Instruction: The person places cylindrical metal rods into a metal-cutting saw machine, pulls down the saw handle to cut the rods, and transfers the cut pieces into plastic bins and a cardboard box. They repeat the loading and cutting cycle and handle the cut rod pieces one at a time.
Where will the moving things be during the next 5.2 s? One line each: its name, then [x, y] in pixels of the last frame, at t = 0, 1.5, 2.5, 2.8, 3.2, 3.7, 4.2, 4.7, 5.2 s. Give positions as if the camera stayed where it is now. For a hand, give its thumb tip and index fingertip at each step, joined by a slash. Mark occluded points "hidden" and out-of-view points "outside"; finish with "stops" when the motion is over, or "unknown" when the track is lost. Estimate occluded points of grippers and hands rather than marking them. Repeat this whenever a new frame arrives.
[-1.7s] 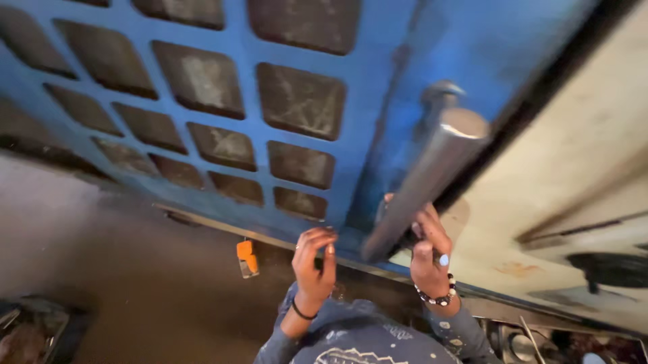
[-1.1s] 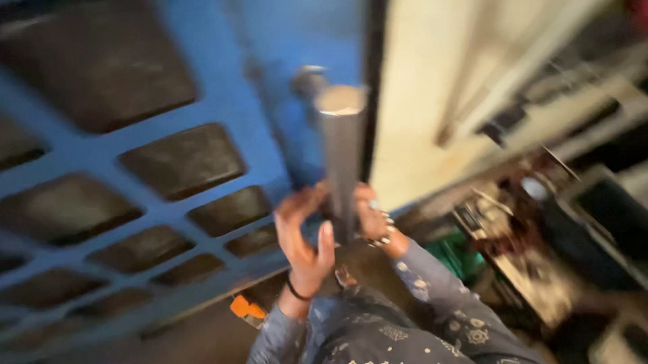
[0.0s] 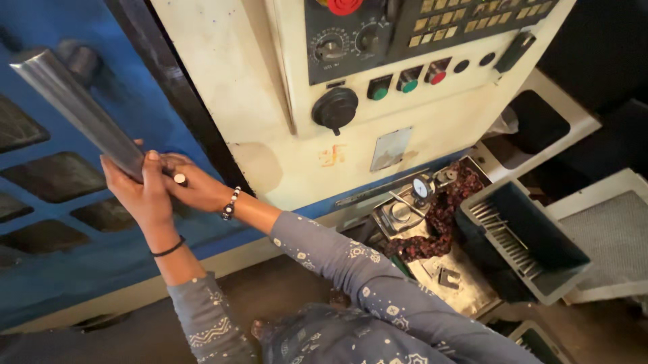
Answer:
blue sliding machine door with steel handle: [61, 172] [111, 166] [100, 168] stops
short cylindrical metal rod: [180, 179] [205, 183] [217, 182] stops
left hand: [151, 154]/[131, 145] [181, 155]/[154, 142] [192, 152]/[168, 139] [191, 153]/[165, 136] [192, 152]/[165, 136] [192, 151]/[165, 134] [190, 153]/[166, 140] [188, 154]/[159, 138] [190, 154]/[165, 140]
right hand: [153, 179]/[141, 160] [180, 187]/[169, 163] [195, 183]/[181, 161] [194, 182]/[180, 159] [195, 182]/[180, 160] [194, 181]/[180, 160] [194, 184]/[180, 161] stops

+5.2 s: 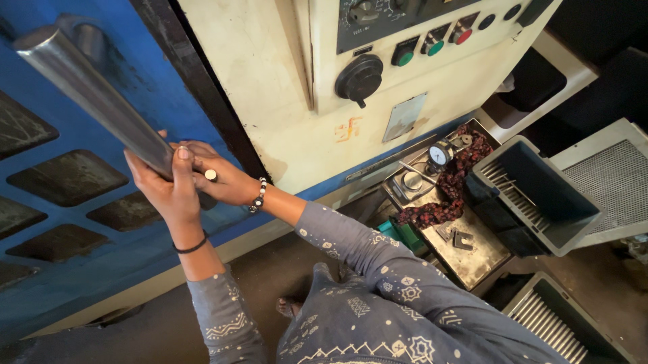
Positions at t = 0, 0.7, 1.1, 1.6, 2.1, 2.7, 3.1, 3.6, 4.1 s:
blue sliding machine door with steel handle: [79, 172] [80, 174] [81, 171] [92, 176] [60, 199] [51, 218] [70, 226] [61, 199] [39, 163]
short cylindrical metal rod: [211, 175] [214, 176] [227, 172] [262, 155] [265, 145] [230, 151] [200, 162] [178, 174] [184, 179]
left hand: [184, 146]/[155, 132] [186, 147]/[158, 137] [199, 145]/[170, 132] [229, 136]/[203, 122] [229, 128]/[201, 113] [199, 125]/[174, 121] [169, 132]/[147, 124] [142, 144]/[124, 138] [151, 150]/[123, 143]
right hand: [187, 179]/[169, 155] [192, 180]/[174, 155] [203, 175]/[187, 158] [239, 142]/[235, 151] [245, 137]/[236, 135] [207, 152]/[193, 138] [170, 164]/[156, 141] [144, 177]/[133, 161] [153, 183]/[137, 161]

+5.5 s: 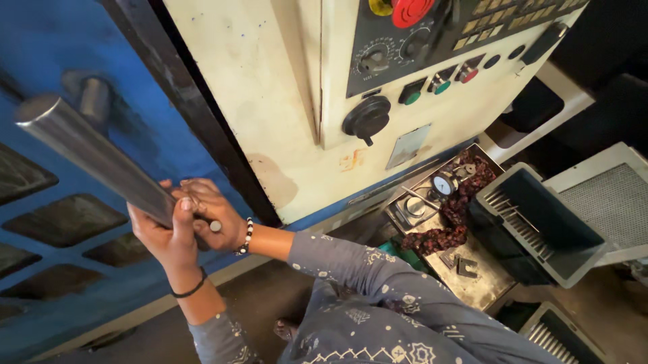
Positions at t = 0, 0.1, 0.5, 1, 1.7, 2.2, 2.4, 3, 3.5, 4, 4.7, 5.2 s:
blue sliding machine door with steel handle: [76, 202] [79, 201] [58, 211] [52, 222] [26, 223] [4, 278] [10, 290] [8, 302] [11, 306] outside [17, 199] [96, 201]
short cylindrical metal rod: [215, 226] [214, 227] [198, 236] [186, 241] [191, 230] [195, 210] [190, 206] [158, 210] [162, 208] [179, 212] [215, 213] [220, 208]
left hand: [186, 199]/[158, 185] [186, 200]/[158, 187] [166, 209]/[137, 199] [149, 215]/[126, 205] [152, 203]/[129, 198] [159, 180]/[137, 177] [153, 177]/[131, 174] [114, 171]/[102, 176] [112, 170]/[106, 176] [138, 182]/[125, 183] [186, 187]/[166, 175] [194, 192]/[166, 168]
right hand: [193, 226]/[175, 202] [193, 228]/[174, 201] [174, 238]/[157, 207] [158, 244]/[142, 216] [167, 242]/[142, 214] [170, 216]/[150, 196] [165, 214]/[144, 195] [121, 217]/[103, 198] [122, 217]/[101, 198] [149, 220]/[134, 205] [193, 216]/[176, 190] [195, 211]/[188, 186]

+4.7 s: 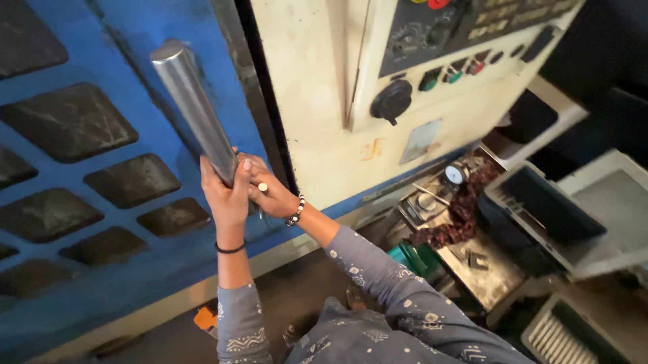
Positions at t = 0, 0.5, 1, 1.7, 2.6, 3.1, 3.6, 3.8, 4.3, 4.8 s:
blue sliding machine door with steel handle: [116, 162] [170, 171] [235, 166] [167, 169] [115, 185] [117, 185] [166, 172] [168, 176] [172, 184] [163, 167]
short cylindrical metal rod: [262, 189] [263, 187] [245, 199] [246, 204] [231, 198] [225, 204] [207, 217] [203, 221] [207, 225] [217, 223]
left hand: [246, 160]/[228, 151] [251, 165]/[226, 147] [236, 178]/[209, 160] [227, 185]/[200, 163] [211, 175]/[202, 169] [203, 177]/[191, 176] [192, 190]/[186, 191] [189, 193]/[183, 195] [186, 197]/[178, 198] [201, 194]/[193, 196]
right hand: [245, 190]/[230, 169] [244, 188]/[237, 168] [224, 196]/[219, 176] [224, 207]/[210, 191] [212, 202]/[197, 183] [205, 211]/[187, 182] [193, 227]/[176, 199] [191, 232]/[177, 213] [194, 236]/[176, 212] [201, 234]/[183, 201]

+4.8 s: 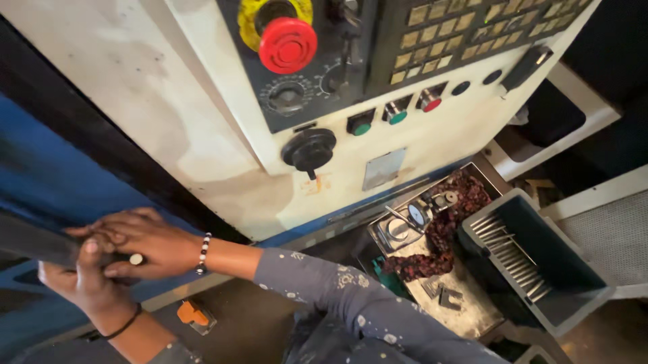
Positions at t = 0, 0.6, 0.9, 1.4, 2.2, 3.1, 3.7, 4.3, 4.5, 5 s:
blue sliding machine door with steel handle: [56, 207] [45, 206] [29, 225] outside outside outside outside outside outside outside
short cylindrical metal rod: [136, 260] [151, 259] [150, 253] [113, 262] [21, 302] hidden hidden hidden hidden hidden
left hand: [94, 240]/[94, 238] [109, 236]/[104, 235] [117, 226]/[102, 230] [66, 236]/[47, 235] outside outside outside outside [2, 355]/outside outside
right hand: [110, 275]/[95, 237] [125, 279]/[101, 248] [123, 268]/[107, 244] [83, 275]/[66, 238] outside [107, 162]/[109, 170] [101, 179]/[101, 184] [107, 181]/[106, 184] [108, 187]/[107, 189] [108, 195]/[105, 195]

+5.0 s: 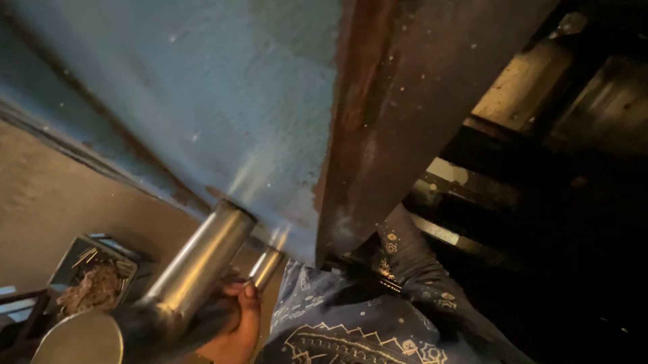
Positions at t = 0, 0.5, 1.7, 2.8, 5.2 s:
blue sliding machine door with steel handle: [202, 111] [185, 109] [183, 118] [172, 227] hidden
left hand: [250, 287]/[238, 288] [248, 293]/[237, 295] [249, 270]/[245, 275] [282, 186]/[262, 185] [357, 283]/[354, 278]
right hand: [362, 145]/[358, 141] [360, 142]/[357, 136] [340, 127]/[336, 115] [504, 357]/[509, 361] outside

